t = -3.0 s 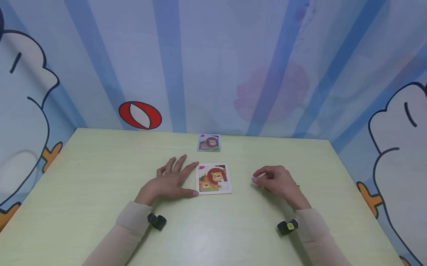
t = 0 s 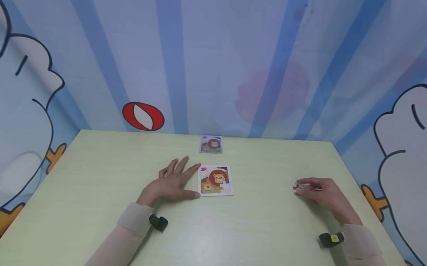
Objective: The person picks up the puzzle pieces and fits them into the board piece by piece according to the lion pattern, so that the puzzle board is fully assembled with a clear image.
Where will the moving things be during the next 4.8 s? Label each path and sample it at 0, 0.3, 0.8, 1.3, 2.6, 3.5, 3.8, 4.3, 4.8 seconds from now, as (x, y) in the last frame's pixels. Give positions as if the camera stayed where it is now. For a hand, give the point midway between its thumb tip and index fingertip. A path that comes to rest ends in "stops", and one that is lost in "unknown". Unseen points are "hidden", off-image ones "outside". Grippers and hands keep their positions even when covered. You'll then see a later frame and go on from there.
green and red jigsaw piece: (298, 189) (299, 189) (300, 188) (297, 185) (279, 182) (273, 182) (270, 183) (266, 184) (261, 185)
right hand: (289, 182) (290, 184) (290, 183) (290, 177) (273, 174) (268, 174) (266, 175) (263, 176) (258, 177)

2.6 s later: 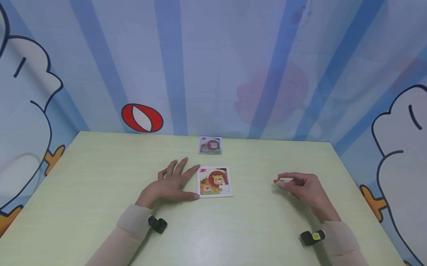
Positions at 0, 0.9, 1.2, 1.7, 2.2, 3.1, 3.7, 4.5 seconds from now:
green and red jigsaw piece: (278, 183) (272, 183) (269, 184) (265, 185) (261, 186) (249, 187) (241, 185) (233, 185)
right hand: (272, 175) (267, 175) (265, 176) (262, 177) (257, 178) (247, 178) (239, 178) (232, 180)

